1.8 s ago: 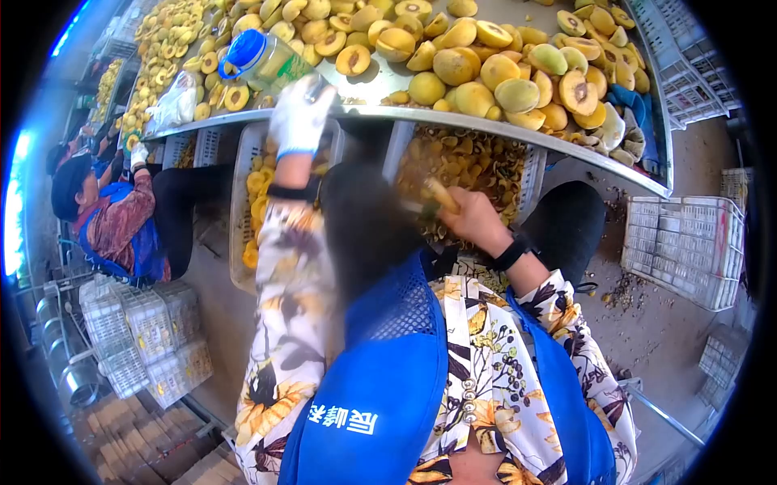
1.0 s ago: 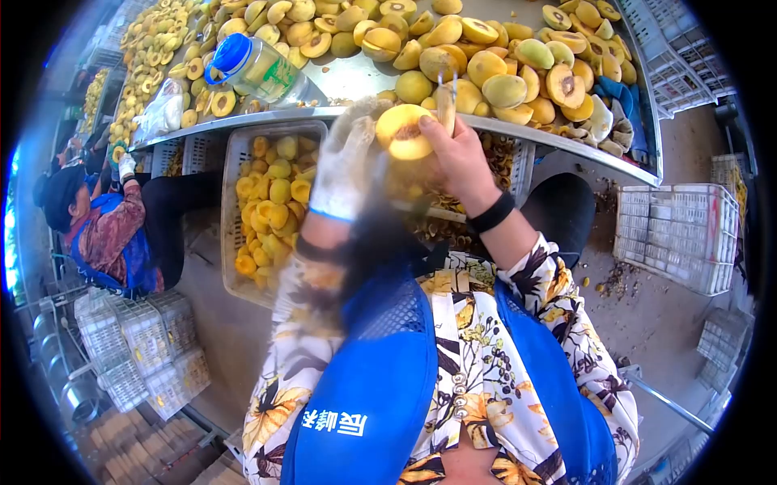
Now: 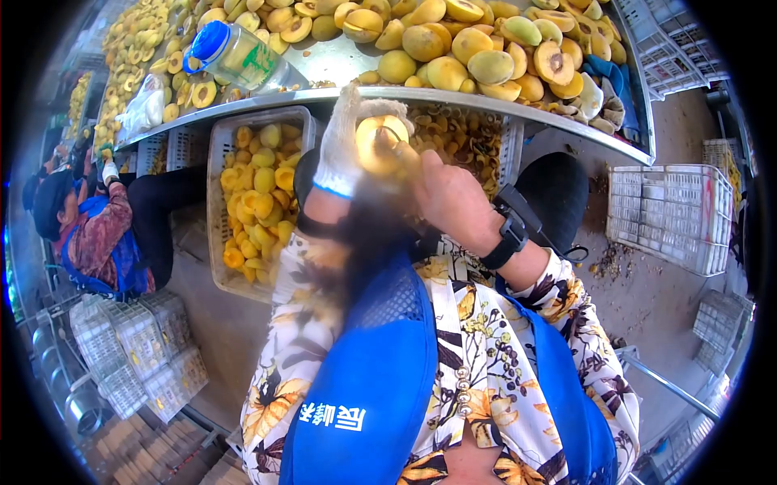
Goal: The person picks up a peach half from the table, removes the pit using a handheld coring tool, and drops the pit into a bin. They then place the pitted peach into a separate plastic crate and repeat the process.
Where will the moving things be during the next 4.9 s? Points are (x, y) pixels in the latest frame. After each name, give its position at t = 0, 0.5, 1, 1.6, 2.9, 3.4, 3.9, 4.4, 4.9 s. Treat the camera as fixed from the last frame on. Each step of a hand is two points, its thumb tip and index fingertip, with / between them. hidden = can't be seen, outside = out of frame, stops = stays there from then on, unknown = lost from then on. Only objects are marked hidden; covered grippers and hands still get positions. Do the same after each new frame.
wooden-handled coring tool: (406, 158) (410, 157) (415, 167) (409, 172) (439, 149) (437, 149) (470, 139) (466, 88) (444, 108)
yellow peach half: (381, 143) (392, 143) (397, 145) (409, 146) (331, 139) hidden hidden hidden hidden
yellow peach half: (425, 41) (425, 41) (425, 41) (425, 41) (425, 41) (425, 41) (431, 38) (423, 108) (422, 129)
left hand: (343, 86)/(399, 110) (358, 87)/(408, 111) (374, 91)/(412, 116) (388, 113)/(403, 122) (290, 127)/(326, 120) (267, 122)/(256, 116) (434, 34)/(405, 32) (417, 107)/(406, 80) (403, 110)/(417, 103)
right hand: (415, 180)/(428, 173) (412, 183)/(427, 178) (413, 192)/(422, 185) (402, 196)/(407, 193) (424, 170)/(428, 170) (427, 164)/(435, 160) (457, 156)/(465, 147) (441, 108)/(434, 100) (435, 124)/(443, 113)

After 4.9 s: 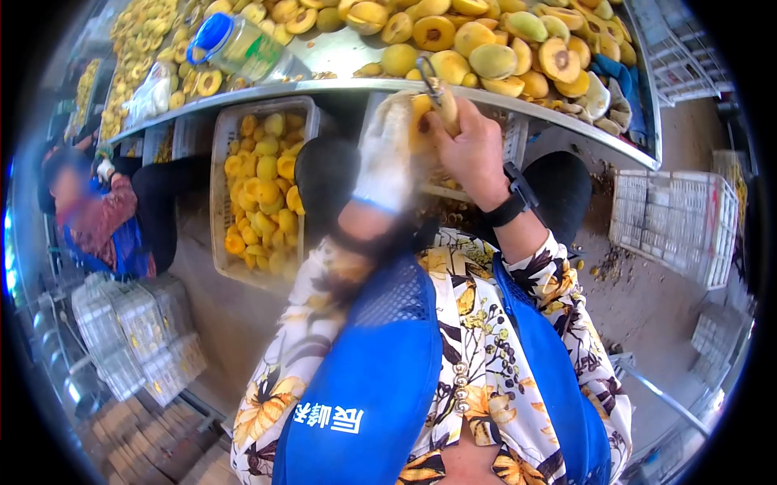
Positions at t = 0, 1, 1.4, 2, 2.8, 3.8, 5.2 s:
wooden-handled coring tool: (442, 101) (428, 136) (421, 143) (433, 134) (426, 143) (418, 159) (422, 153)
left hand: (400, 102)/(415, 95) (416, 124)/(400, 104) (383, 109)/(394, 103) (412, 106)/(409, 88) (401, 103)/(413, 96) (409, 103)/(414, 111) (399, 104)/(409, 99)
right hand: (433, 116)/(441, 106) (429, 166)/(442, 165) (422, 170)/(434, 168) (425, 170)/(440, 164) (427, 175)/(433, 171) (413, 183)/(410, 184) (413, 171)/(429, 166)

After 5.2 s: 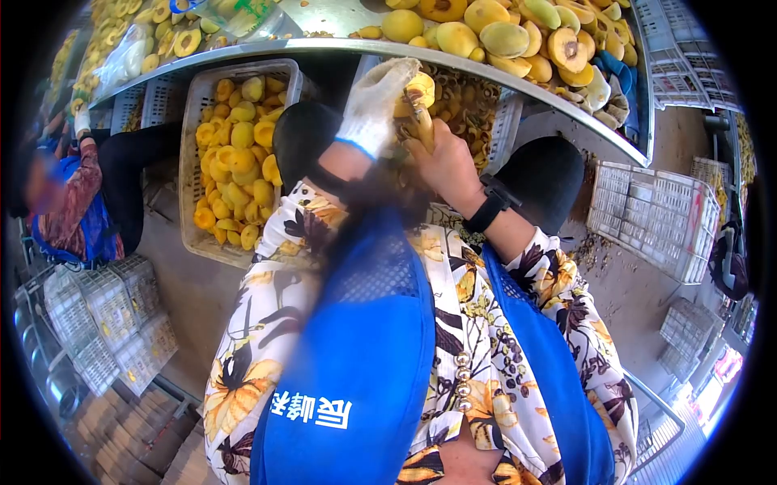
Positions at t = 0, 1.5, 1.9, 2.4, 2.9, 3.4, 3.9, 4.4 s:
wooden-handled coring tool: (422, 124) (416, 157) (411, 153) (405, 152) (410, 137) (457, 120) (423, 134) (423, 143)
yellow peach half: (418, 92) (423, 129) (414, 120) (417, 121) (426, 110) (300, 112) hidden hidden
left hand: (407, 69)/(416, 65) (407, 96)/(414, 102) (393, 84)/(406, 95) (396, 86)/(412, 98) (399, 95)/(412, 98) (258, 97)/(290, 93) (271, 189)/(262, 158) (244, 204)/(229, 189)
right hand: (413, 142)/(429, 139) (404, 180)/(411, 178) (403, 177)/(406, 175) (395, 181)/(399, 178) (403, 155)/(397, 151) (440, 136)/(444, 137) (413, 156)/(419, 154) (415, 165)/(421, 166)

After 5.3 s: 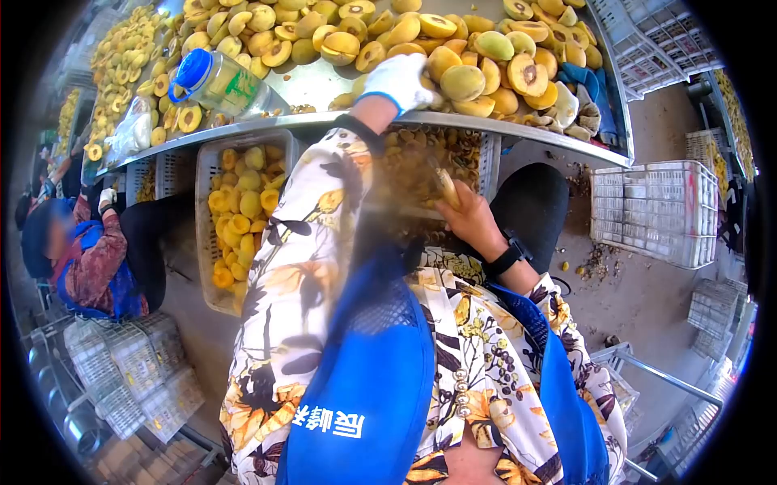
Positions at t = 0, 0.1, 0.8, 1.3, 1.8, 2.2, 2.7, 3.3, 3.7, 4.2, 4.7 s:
wooden-handled coring tool: (446, 186) (445, 182) (465, 154) (411, 154) (410, 172) (397, 179) (395, 183) (412, 178) (420, 162) (401, 157) (396, 175)
yellow peach half: (422, 93) (397, 84) (396, 70) (386, 139) (391, 147) (397, 153) (395, 149) hidden hidden hidden hidden
greenish-yellow peach half: (363, 86) (363, 86) (363, 86) (363, 86) (363, 86) (363, 86) (363, 86) (363, 86) (356, 88) (380, 142) (380, 156)
left hand: (434, 92)/(420, 69) (408, 79)/(392, 57) (410, 51)/(401, 56) (350, 116)/(389, 115) (362, 115)/(396, 123) (375, 129)/(383, 135) (372, 124)/(384, 130) (347, 97)/(337, 82) (360, 68)/(358, 58) (352, 114)/(376, 115) (359, 108)/(396, 134)
right hand: (438, 202)/(447, 192) (436, 196)/(447, 186) (451, 168)/(466, 156) (405, 176)/(424, 174) (405, 193)/(417, 190) (394, 206)/(403, 197) (389, 205)/(389, 208) (407, 195)/(418, 185) (415, 182)/(427, 170) (404, 179)/(416, 176) (400, 196)/(409, 192)

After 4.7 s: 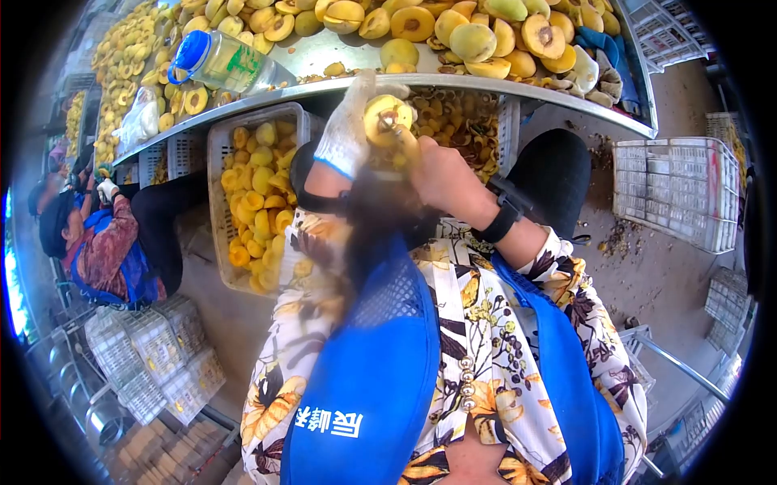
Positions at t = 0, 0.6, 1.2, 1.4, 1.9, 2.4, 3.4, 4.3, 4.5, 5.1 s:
wooden-handled coring tool: (407, 141) (404, 149) (433, 118) (413, 106) (419, 135) (473, 135) (420, 131) (414, 133) (425, 151) (445, 119)
greenish-yellow peach half: (387, 120) (401, 117) (368, 113) (390, 126) hidden hidden hidden hidden hidden hidden
greenish-yellow peach half: (399, 55) (399, 55) (399, 55) (399, 55) (399, 55) (414, 47) (403, 111) (357, 117) hidden hidden
left hand: (361, 71)/(404, 96) (374, 86)/(392, 93) (333, 92)/(369, 94) (368, 106)/(385, 106) (248, 161)/(246, 158) (418, 48)/(404, 31) (373, 73)/(402, 84) (330, 92)/(354, 100) (258, 130)/(249, 134) (380, 22)/(375, 21)
right hand: (412, 162)/(422, 158) (397, 175)/(405, 167) (412, 133)/(415, 135) (401, 125)/(413, 122) (423, 149)/(435, 149) (468, 150)/(482, 148) (431, 154)/(439, 153) (416, 167)/(410, 170) (423, 171)/(429, 166) (440, 136)/(450, 120)

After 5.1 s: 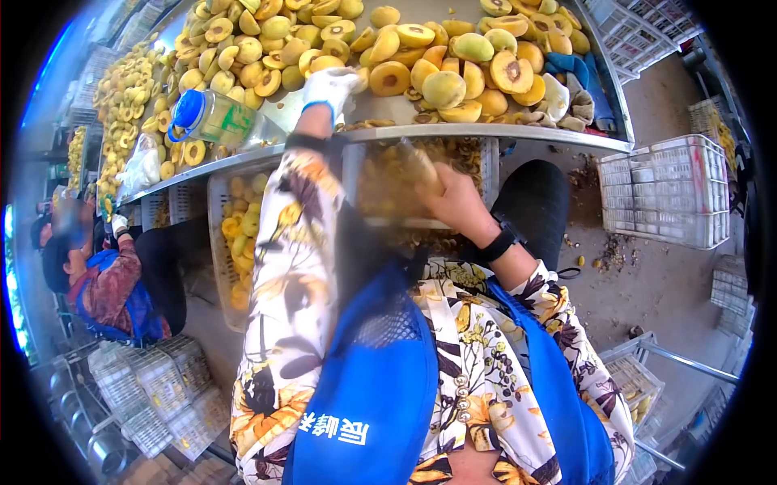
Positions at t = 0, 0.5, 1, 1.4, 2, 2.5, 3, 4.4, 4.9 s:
wooden-handled coring tool: (421, 169) (416, 156) (423, 131) (385, 176) (385, 183) (379, 195) (379, 200) (401, 181) (384, 160)
yellow peach half: (356, 79) (368, 106) (386, 146) (355, 168) (370, 169) (366, 176) (374, 176) (348, 175) (370, 181)
left hand: (359, 78)/(354, 75) (357, 97)/(353, 82) (380, 168)/(363, 113) (324, 150)/(355, 143) (347, 157)/(354, 148) (348, 145)/(371, 152) (357, 147)/(371, 155) (316, 153)/(349, 155) (361, 180)/(357, 171)
right hand: (418, 186)/(427, 169) (407, 175)/(416, 154) (405, 137)/(394, 132) (383, 193)/(393, 174) (391, 208)/(398, 207) (385, 219)/(393, 213) (379, 228)/(386, 222) (386, 203)/(390, 204) (378, 187)/(387, 184)

